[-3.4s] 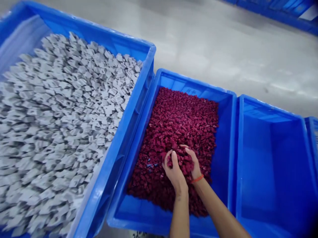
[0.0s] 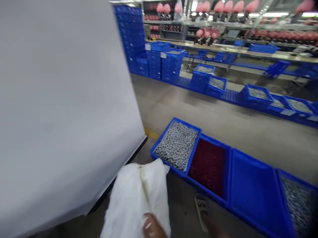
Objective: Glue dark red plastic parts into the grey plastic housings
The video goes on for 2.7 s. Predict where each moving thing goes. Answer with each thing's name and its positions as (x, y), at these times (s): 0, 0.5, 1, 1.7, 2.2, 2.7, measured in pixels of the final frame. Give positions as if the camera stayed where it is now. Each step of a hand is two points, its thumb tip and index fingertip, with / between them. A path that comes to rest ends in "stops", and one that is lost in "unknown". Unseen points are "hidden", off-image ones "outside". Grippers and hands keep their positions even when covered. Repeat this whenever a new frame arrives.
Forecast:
handful of dark red plastic parts: hidden hidden (203, 163) (216, 162) (226, 154) (176, 178)
left hand: (133, 209)/(133, 205) (199, 162)/(196, 161) unknown
right hand: outside/(123, 229) (218, 157)/(217, 157) (205, 157)/(206, 157) (215, 155)/(213, 157) (224, 149)/(222, 149) (169, 168)/(166, 164)

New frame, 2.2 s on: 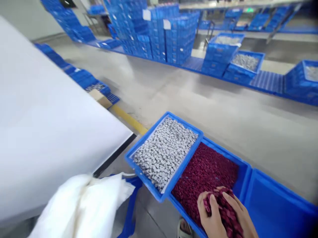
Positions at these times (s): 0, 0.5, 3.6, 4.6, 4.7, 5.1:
handful of dark red plastic parts: hidden hidden (200, 195) (198, 211) (189, 218) hidden

